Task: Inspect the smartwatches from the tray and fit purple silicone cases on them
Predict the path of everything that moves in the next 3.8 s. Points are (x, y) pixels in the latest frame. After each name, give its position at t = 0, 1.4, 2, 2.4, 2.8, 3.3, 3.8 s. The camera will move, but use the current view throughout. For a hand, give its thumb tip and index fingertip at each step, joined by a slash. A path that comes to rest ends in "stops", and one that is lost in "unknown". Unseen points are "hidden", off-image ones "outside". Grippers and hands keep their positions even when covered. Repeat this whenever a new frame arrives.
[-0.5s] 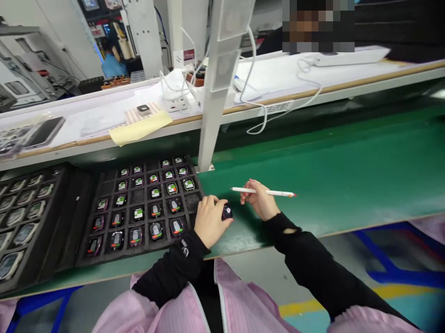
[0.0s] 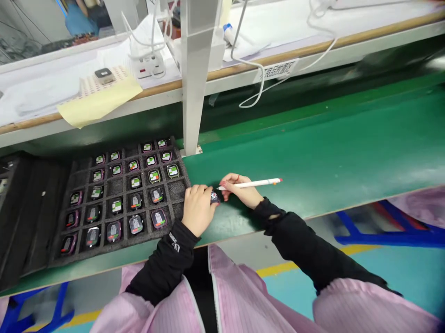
right hand: (220, 185)/(223, 186) (216, 185)/(229, 193) stops

